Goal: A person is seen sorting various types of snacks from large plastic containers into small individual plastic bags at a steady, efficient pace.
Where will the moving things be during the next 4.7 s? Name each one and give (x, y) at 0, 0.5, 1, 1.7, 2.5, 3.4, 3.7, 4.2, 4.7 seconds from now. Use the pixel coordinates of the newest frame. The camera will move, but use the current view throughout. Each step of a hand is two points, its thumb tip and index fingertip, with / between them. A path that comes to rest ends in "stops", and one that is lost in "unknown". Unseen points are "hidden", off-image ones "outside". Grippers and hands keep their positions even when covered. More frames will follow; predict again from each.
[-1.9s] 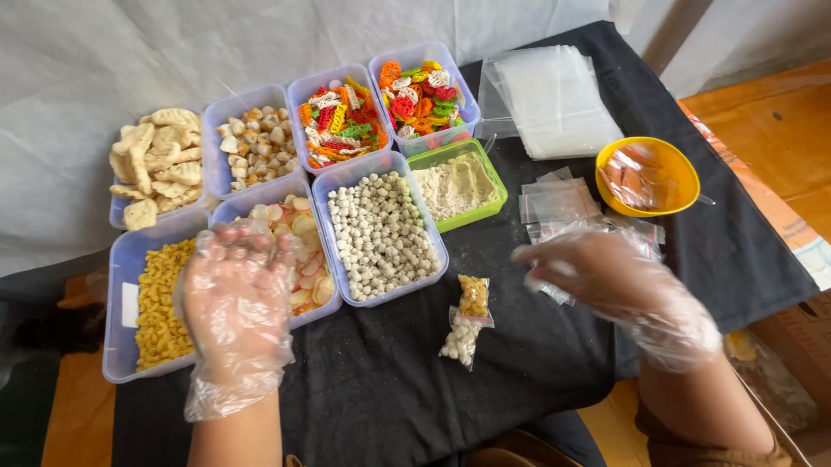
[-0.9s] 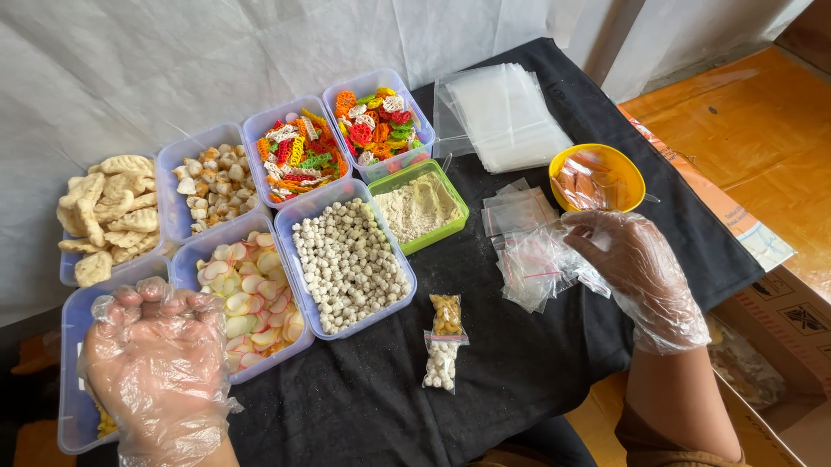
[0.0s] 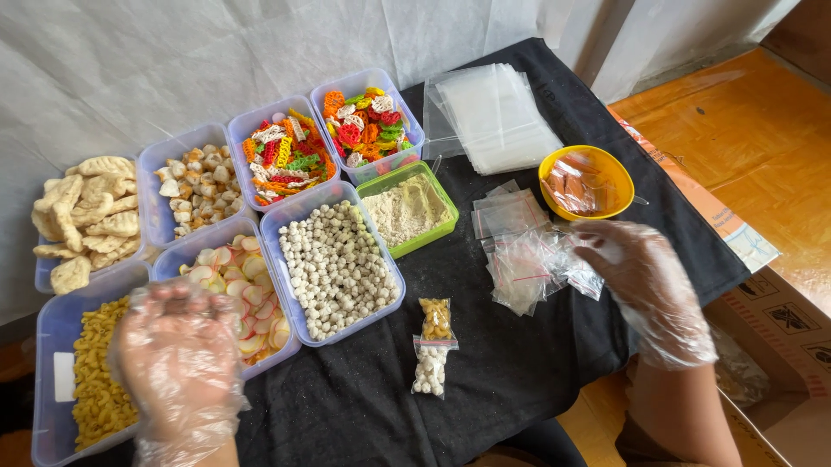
small clear zip bag: (508, 214) (495, 211) (468, 213) (342, 324) (363, 323) (334, 294) (330, 297) (322, 294) hidden
clear plastic spoon: (435, 169) (435, 169) (435, 169) (435, 169) (435, 169) hidden hidden (424, 198) (422, 198)
left hand: (149, 301)/(154, 303) (305, 288)/(308, 287) (322, 292)/(312, 249) (338, 359)/(341, 281) (379, 331)/(365, 291) (329, 308)/(330, 267) (327, 304)/(332, 264) (349, 295)/(341, 257) (341, 237)/(327, 210)
right hand: (574, 249)/(573, 232) (491, 228)/(482, 194) (469, 207)/(461, 205) (349, 313)/(345, 326) (365, 337)/(366, 337) (417, 174)/(417, 176) (429, 171)/(431, 181) (420, 190)/(416, 196) (435, 170)/(430, 175)

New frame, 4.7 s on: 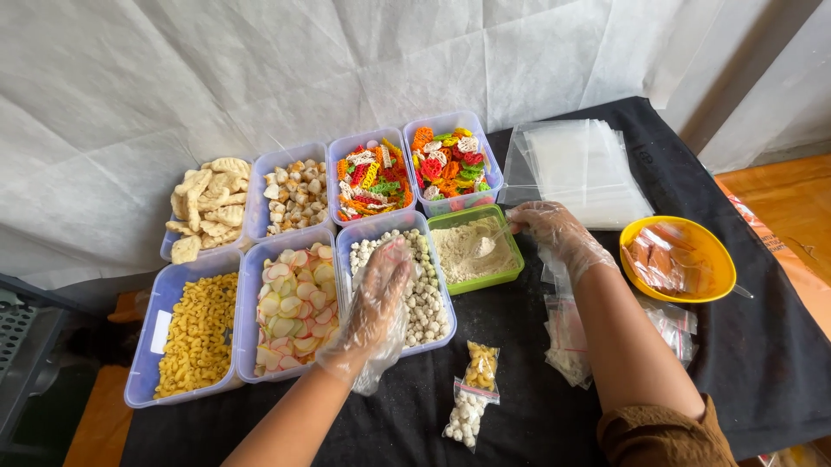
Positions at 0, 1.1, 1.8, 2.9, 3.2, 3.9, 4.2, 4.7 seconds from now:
small clear zip bag: hidden hidden hidden (437, 265) (437, 265) (415, 263) (414, 269) (432, 264)
clear plastic spoon: (495, 239) (497, 234) (498, 232) (461, 229) (449, 245) (489, 205) (496, 203) (511, 219)
left hand: (412, 263)/(404, 234) (421, 255)/(418, 235) (431, 260)/(418, 238) (460, 280)/(435, 239) (458, 304)/(454, 242) (394, 238)/(422, 233) (386, 239)/(416, 224) (414, 258)/(430, 234)
right hand: (513, 214)/(507, 218) (518, 212)/(511, 216) (518, 213)/(512, 216) (481, 216)/(480, 228) (461, 227)/(457, 234) (503, 194)/(501, 196) (496, 208)/(511, 193) (423, 253)/(428, 249)

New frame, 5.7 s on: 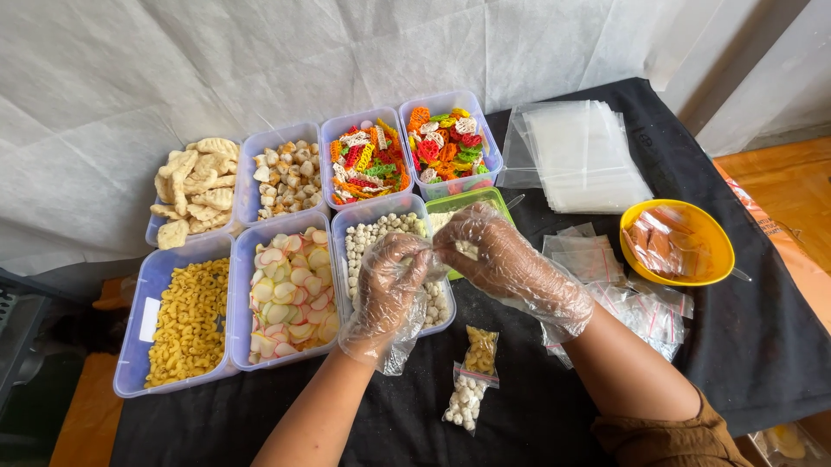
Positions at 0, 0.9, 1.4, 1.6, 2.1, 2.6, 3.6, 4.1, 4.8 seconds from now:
small clear zip bag: (438, 261) (435, 258) (446, 278) (478, 271) (474, 310) stops
large clear plastic bag: (562, 147) (562, 147) (562, 147) (562, 147) (561, 143) (576, 155) (304, 214) (328, 171) (300, 178)
left hand: (428, 248)/(431, 252) (425, 243)/(424, 242) (435, 256)/(451, 255) (394, 230)/(410, 231) (383, 223)/(392, 228) (389, 228)/(397, 233) (269, 260)/(316, 223) (355, 245)/(341, 205) (319, 230)/(316, 257)
right hand: (434, 251)/(437, 251) (427, 249)/(434, 251) (456, 261)/(476, 275) (482, 262)/(505, 277) (546, 188)/(560, 144) (556, 171)/(557, 175) (322, 256)/(344, 228) (337, 247)/(347, 231) (339, 217)/(344, 239)

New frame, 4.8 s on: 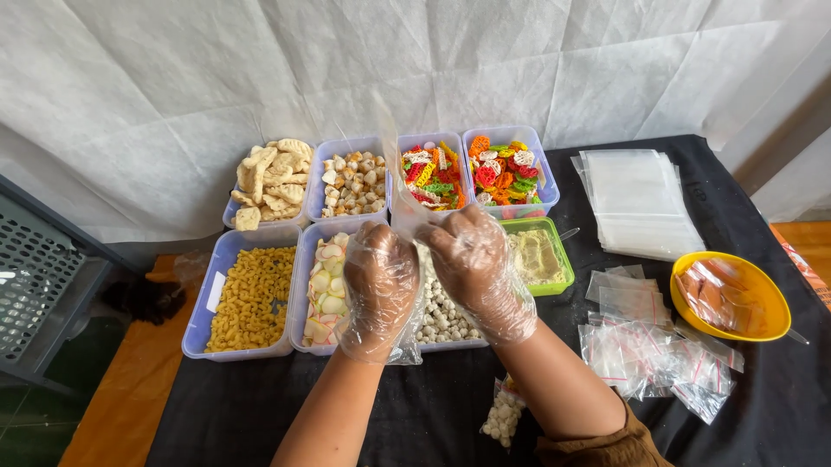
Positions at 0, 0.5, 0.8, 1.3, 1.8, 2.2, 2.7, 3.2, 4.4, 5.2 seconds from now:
large clear plastic bag: (400, 182) (376, 167) (428, 205) (455, 233) (452, 240) (423, 223) (447, 234) (452, 235) (234, 394) (241, 373)
left hand: (399, 231)/(395, 255) (417, 236)/(413, 259) (480, 284)/(483, 291) (384, 213)/(356, 176) (357, 205)/(361, 199) (335, 220)/(343, 219) (347, 228)/(364, 235) (355, 222)/(364, 241) (249, 361)/(262, 305) (283, 345)/(274, 295)
right hand: (424, 221)/(427, 241) (408, 217)/(409, 196) (439, 198)/(424, 167) (434, 229)/(410, 183) (416, 235)/(392, 204) (475, 228)/(436, 203) (526, 230)/(483, 217) (537, 240)/(514, 233) (374, 286)/(361, 267) (342, 322)/(347, 300)

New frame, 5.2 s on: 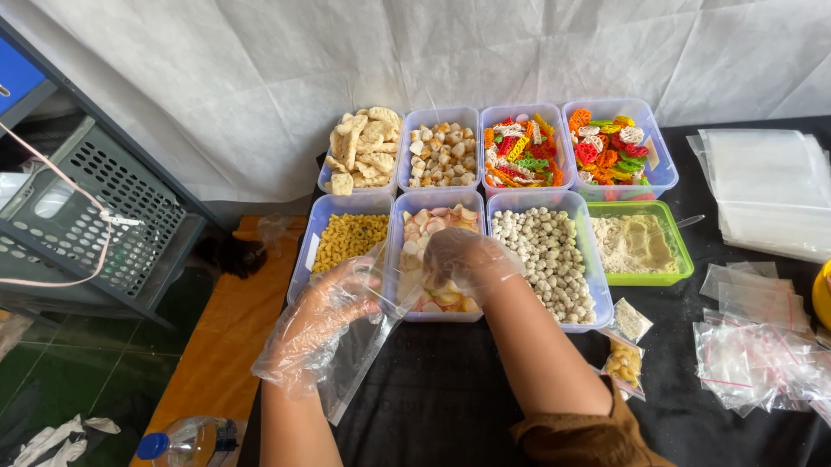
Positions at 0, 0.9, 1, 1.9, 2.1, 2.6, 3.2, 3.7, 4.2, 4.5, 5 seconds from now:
round pink-edged cracker: hidden (372, 324) (342, 366) (342, 363) (341, 362) (335, 352) hidden hidden hidden hidden hidden
round yellow-edged cracker: hidden hidden hidden (410, 253) (376, 344) (354, 361) (350, 360) (350, 359) (353, 360) (354, 357) hidden
round pale green cracker: hidden hidden hidden hidden hidden hidden hidden hidden (369, 338) (353, 351) (351, 358)
left hand: (386, 313)/(379, 263) (374, 320)/(379, 266) (367, 322)/(381, 269) (384, 298)/(392, 269) (380, 296)/(388, 269) (368, 274)/(378, 263) (364, 271)/(372, 266) (367, 276)/(375, 266) (374, 281)/(380, 265) (379, 285)/(384, 268) (378, 288)/(383, 266)
right hand: (431, 296)/(435, 274) (441, 258)/(428, 237) (432, 288)/(419, 269) (414, 247)/(406, 238) (432, 230)/(430, 214) (440, 231)/(444, 234) (435, 271)/(433, 259) (432, 234)/(429, 228) (431, 279)/(419, 255) (429, 272)/(423, 262) (428, 246)/(418, 231)

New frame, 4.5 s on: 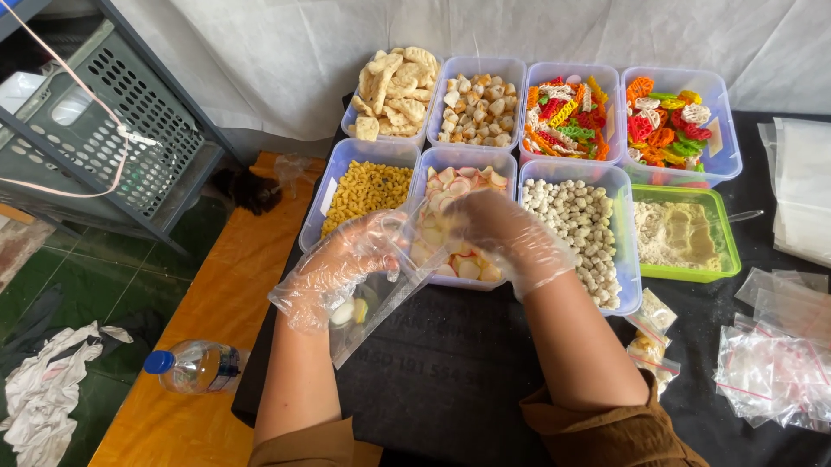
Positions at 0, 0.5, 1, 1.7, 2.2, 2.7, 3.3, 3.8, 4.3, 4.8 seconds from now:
round pink-edged cracker: hidden hidden hidden hidden hidden hidden (423, 256) (358, 318) stops
left hand: (394, 243)/(402, 225) (393, 246)/(401, 224) (398, 255)/(405, 228) (397, 261)/(405, 227) (397, 261)/(404, 223) (396, 262)/(403, 221) (397, 257)/(407, 224) (387, 248)/(406, 228) (389, 234)/(402, 232) (392, 238)/(405, 232)
right hand: (446, 236)/(441, 224) (451, 208)/(442, 191) (462, 210)/(471, 208) (462, 239)/(449, 231) (435, 213)/(421, 201) (430, 198)/(438, 185) (427, 230)/(413, 212) (477, 230)/(476, 241) (456, 193)/(449, 175) (464, 189)/(461, 188)

